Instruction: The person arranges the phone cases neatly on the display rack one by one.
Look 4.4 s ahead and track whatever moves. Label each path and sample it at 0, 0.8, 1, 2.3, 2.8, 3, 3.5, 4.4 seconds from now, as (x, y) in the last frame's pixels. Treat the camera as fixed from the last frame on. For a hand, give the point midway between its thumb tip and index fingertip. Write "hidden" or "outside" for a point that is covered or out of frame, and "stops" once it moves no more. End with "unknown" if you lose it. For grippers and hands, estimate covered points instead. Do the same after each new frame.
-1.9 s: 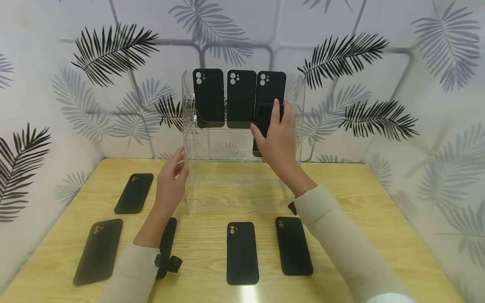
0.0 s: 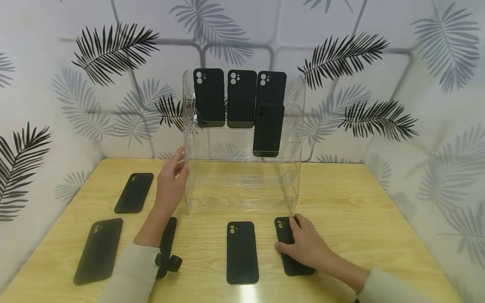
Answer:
black phone case: (295, 246) (295, 246) (294, 241) (264, 177) (250, 154) (247, 144) (241, 126) (238, 128)
right hand: (281, 222) (280, 219) (280, 215) (261, 158) (248, 136) (245, 129) (240, 111) (233, 115)

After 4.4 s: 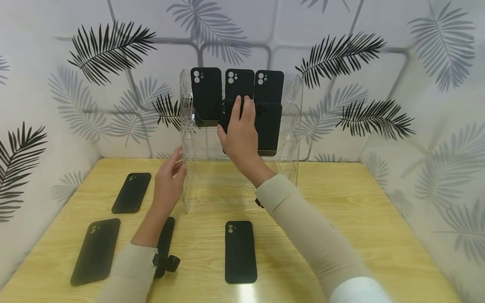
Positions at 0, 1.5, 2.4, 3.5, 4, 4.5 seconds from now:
right hand: (231, 114) (232, 127) (239, 205) (231, 227) (225, 227) (227, 224)

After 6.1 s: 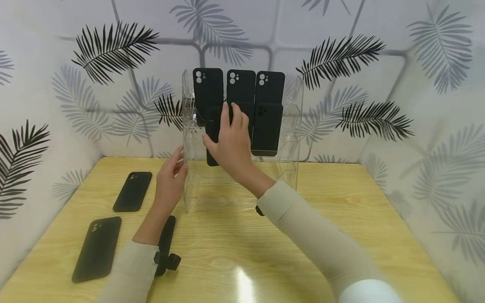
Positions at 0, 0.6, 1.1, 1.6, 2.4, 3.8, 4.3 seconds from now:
black phone case: (219, 136) (210, 115) (208, 115) (208, 123) (209, 128) stops
right hand: (218, 121) (208, 100) (206, 101) (205, 109) (206, 113) (296, 143) (295, 148)

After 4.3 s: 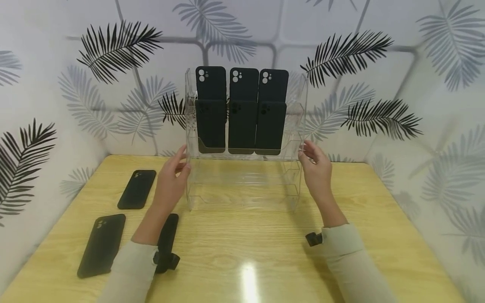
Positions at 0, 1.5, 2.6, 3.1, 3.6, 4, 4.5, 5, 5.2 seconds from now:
black phone case: (164, 241) (157, 243) (169, 227) (200, 199) (235, 172) (263, 154) (270, 150) (269, 154) (270, 157)
left hand: (193, 155) (183, 216) (187, 199) (213, 175) (245, 151) (270, 135) (278, 134) (279, 138) (280, 140)

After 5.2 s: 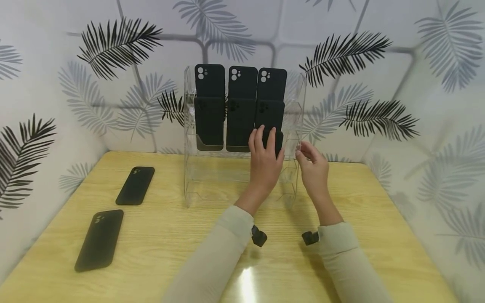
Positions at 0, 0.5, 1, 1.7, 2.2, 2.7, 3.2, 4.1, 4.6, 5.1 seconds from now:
black phone case: (99, 240) (99, 240) (99, 240) (99, 240) (99, 240) (99, 240) (100, 240) (105, 240) (110, 236) (134, 224)
left hand: (278, 139) (278, 139) (269, 135) (215, 147) (170, 173) (142, 198) (134, 214) (139, 209) (142, 206) (160, 194)

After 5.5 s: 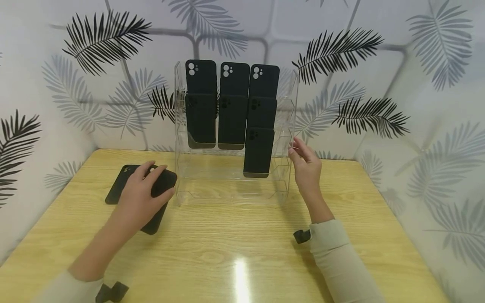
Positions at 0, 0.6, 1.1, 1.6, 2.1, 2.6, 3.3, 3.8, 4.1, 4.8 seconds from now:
black phone case: (155, 201) (191, 168) (216, 148) (229, 145) (230, 152) stops
left hand: (177, 176) (208, 146) (228, 128) (239, 127) (242, 133) (242, 133) (241, 132) (212, 135) (187, 146) (153, 168)

